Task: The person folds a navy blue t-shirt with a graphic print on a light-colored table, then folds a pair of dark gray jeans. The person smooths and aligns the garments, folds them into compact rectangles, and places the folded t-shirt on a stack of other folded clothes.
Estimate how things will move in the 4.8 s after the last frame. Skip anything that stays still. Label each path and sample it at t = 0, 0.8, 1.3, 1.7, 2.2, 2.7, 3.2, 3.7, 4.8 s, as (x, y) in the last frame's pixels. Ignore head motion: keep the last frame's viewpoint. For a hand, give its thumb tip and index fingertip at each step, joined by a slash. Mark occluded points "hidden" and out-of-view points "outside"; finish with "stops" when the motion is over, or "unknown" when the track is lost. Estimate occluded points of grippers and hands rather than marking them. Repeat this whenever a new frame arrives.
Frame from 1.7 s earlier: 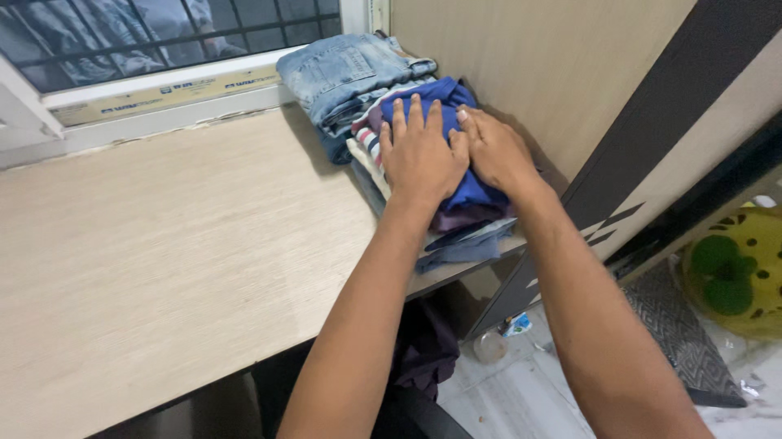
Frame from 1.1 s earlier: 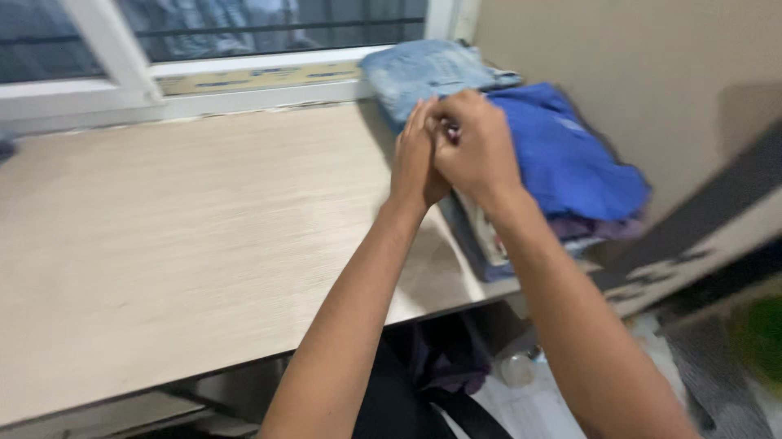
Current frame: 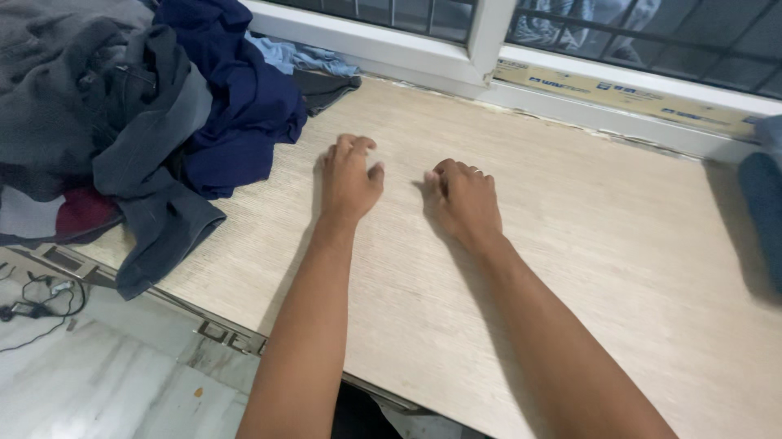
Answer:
navy blue long-sleeved t-shirt with graphic print: (235, 98) (229, 93) (243, 97) (335, 100) (405, 110) (409, 117) (512, 189) (526, 198) (531, 149)
left hand: (379, 167)/(374, 147) (302, 125)/(264, 90) (313, 117)/(277, 104) (424, 158)/(428, 136) (466, 194)/(483, 164) (407, 138)/(447, 126) (408, 148)/(401, 137) (455, 168)/(456, 146) (431, 145)/(427, 137)
right hand: (430, 174)/(436, 180) (430, 154)/(428, 173) (434, 151)/(428, 174) (467, 132)/(453, 144) (471, 143)/(477, 121) (462, 186)/(477, 150) (624, 200)/(659, 181) (571, 281)/(594, 240) (597, 220)/(618, 218)

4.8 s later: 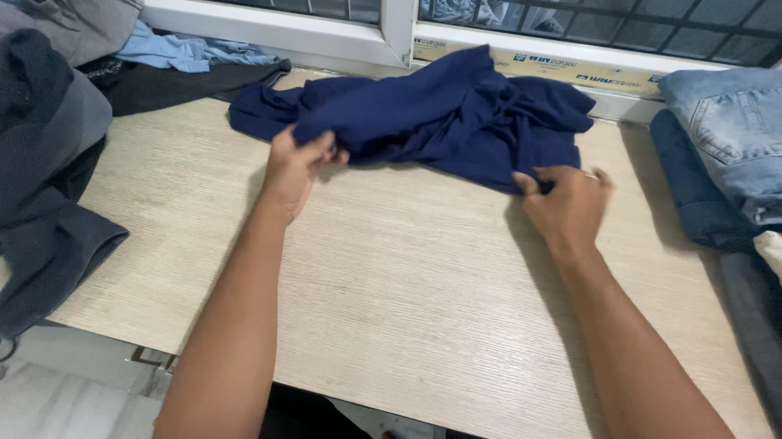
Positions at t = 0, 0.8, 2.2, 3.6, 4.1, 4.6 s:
navy blue long-sleeved t-shirt with graphic print: (434, 122) (430, 138) (432, 256) (459, 192) (474, 164) (476, 42)
left hand: (337, 130)/(335, 123) (366, 164)/(348, 131) (326, 194)/(339, 169) (375, 243)/(383, 145) (361, 162)/(376, 114) unknown
right hand: (517, 186)/(537, 181) (458, 197)/(463, 195) (484, 253)/(520, 150) (632, 140)/(633, 112) (608, 157)/(597, 141) outside

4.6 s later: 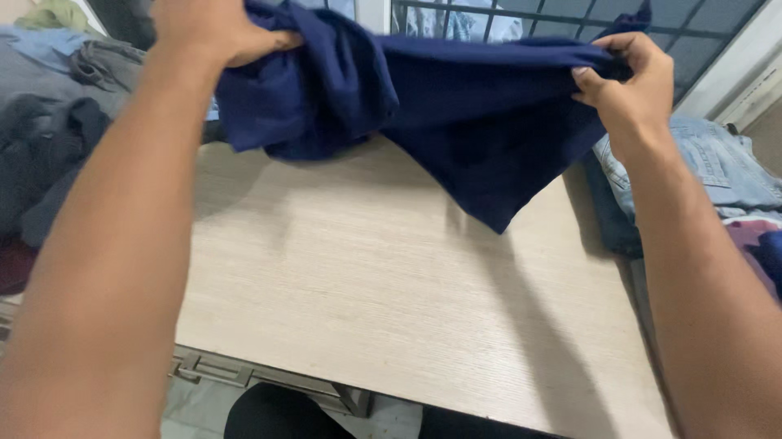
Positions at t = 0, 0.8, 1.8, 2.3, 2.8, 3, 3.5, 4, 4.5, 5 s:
navy blue long-sleeved t-shirt with graphic print: (422, 98) (375, 271) (379, 236) (379, 234) (387, 222) (392, 240) (392, 249) (398, 251) (383, 267) (391, 281)
right hand: (573, 67)/(588, 50) (470, 230)/(488, 212) (436, 213)/(439, 209) (304, 360)/(296, 351) (475, 292)/(481, 263) (521, 330)/(541, 327) (513, 311)/(535, 284) (311, 320)/(325, 263) (267, 403)/(252, 390) (447, 241)/(453, 217)

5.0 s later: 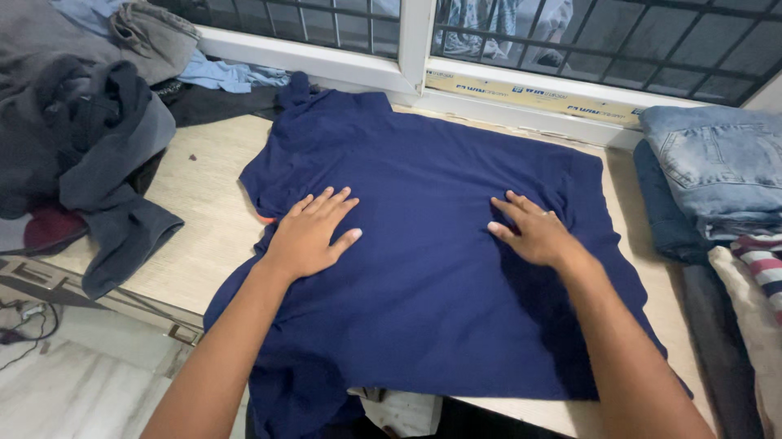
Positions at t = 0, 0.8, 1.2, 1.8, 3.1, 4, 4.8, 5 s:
navy blue long-sleeved t-shirt with graphic print: (428, 262) (424, 239) (417, 237) (434, 255) (426, 240) (430, 229) (425, 228) (427, 222)
left hand: (356, 232)/(352, 198) (335, 85)/(322, 66) (330, 71)/(328, 60) (367, 142)/(349, 130) (332, 137)/(312, 120) (343, 96)/(338, 95) (283, 15)/(273, 8) outside
right hand: (490, 225)/(496, 200) (498, 160)/(519, 140) (497, 160)/(520, 138) (500, 158)/(520, 139) (516, 143)/(526, 132) (551, 157)/(547, 121) (575, 141)/(584, 127) (571, 138)/(586, 123)

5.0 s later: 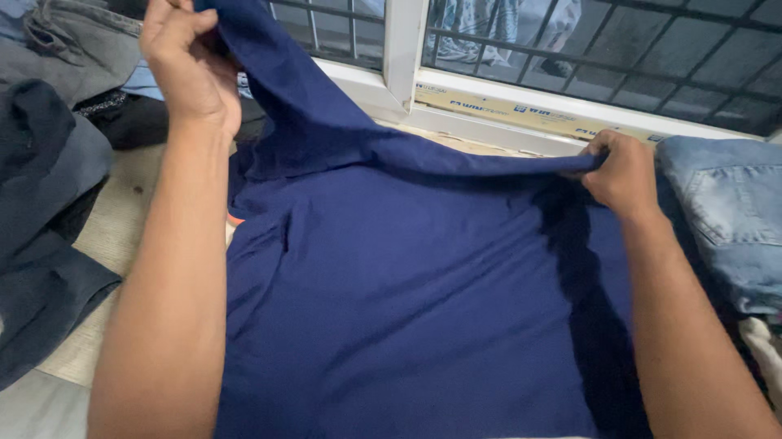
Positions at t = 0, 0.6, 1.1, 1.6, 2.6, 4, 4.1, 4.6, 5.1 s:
navy blue long-sleeved t-shirt with graphic print: (409, 274) (410, 304) (401, 321) (389, 329) (405, 326) (408, 322) (407, 322) (405, 325) (403, 316)
left hand: (205, 23)/(187, 22) (270, 250)/(189, 196) (224, 307)/(173, 258) (179, 259)/(116, 251) (263, 241)/(255, 219) (245, 212)/(216, 196) (243, 213)/(212, 192) (217, 201)/(212, 191) (234, 203)/(220, 187)
right hand: (572, 174)/(588, 158) (587, 248)/(595, 228) (522, 292)/(546, 251) (548, 244)/(564, 220) (553, 236)/(564, 222) (309, 277)/(308, 247) (305, 273)/(303, 249) (297, 303)/(300, 298) (593, 211)/(598, 210)

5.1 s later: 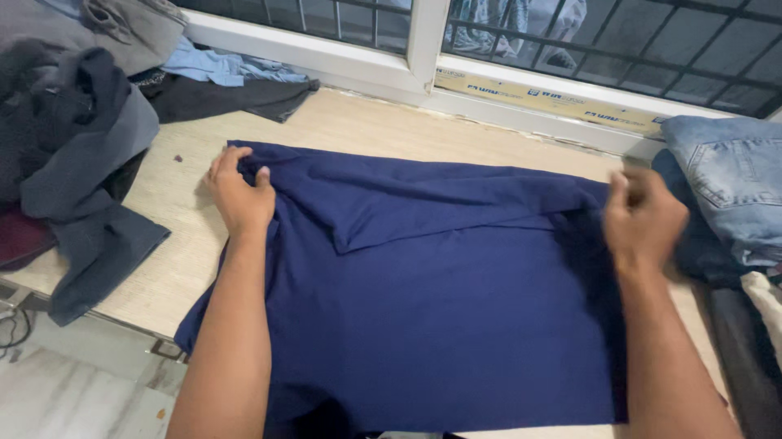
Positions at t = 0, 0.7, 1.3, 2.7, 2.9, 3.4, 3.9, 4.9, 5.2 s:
navy blue long-sleeved t-shirt with graphic print: (422, 283) (431, 291) (433, 283) (438, 290) (435, 289) (436, 288) (437, 286) (412, 229) (413, 226)
left hand: (266, 173)/(254, 157) (311, 160)/(309, 149) (353, 231)/(355, 179) (429, 217)/(434, 203) (422, 224)/(415, 204) (409, 256)/(418, 196) (410, 223)/(402, 174) (384, 137)/(347, 112) (382, 129)/(349, 111)
right hand: (604, 177)/(608, 177) (587, 212)/(600, 201) (631, 187)/(638, 187) (612, 234)/(597, 203) (610, 215)/(604, 200) (611, 213)/(613, 205) (579, 207)/(582, 186) (533, 170)/(543, 150) (533, 168)/(544, 150)

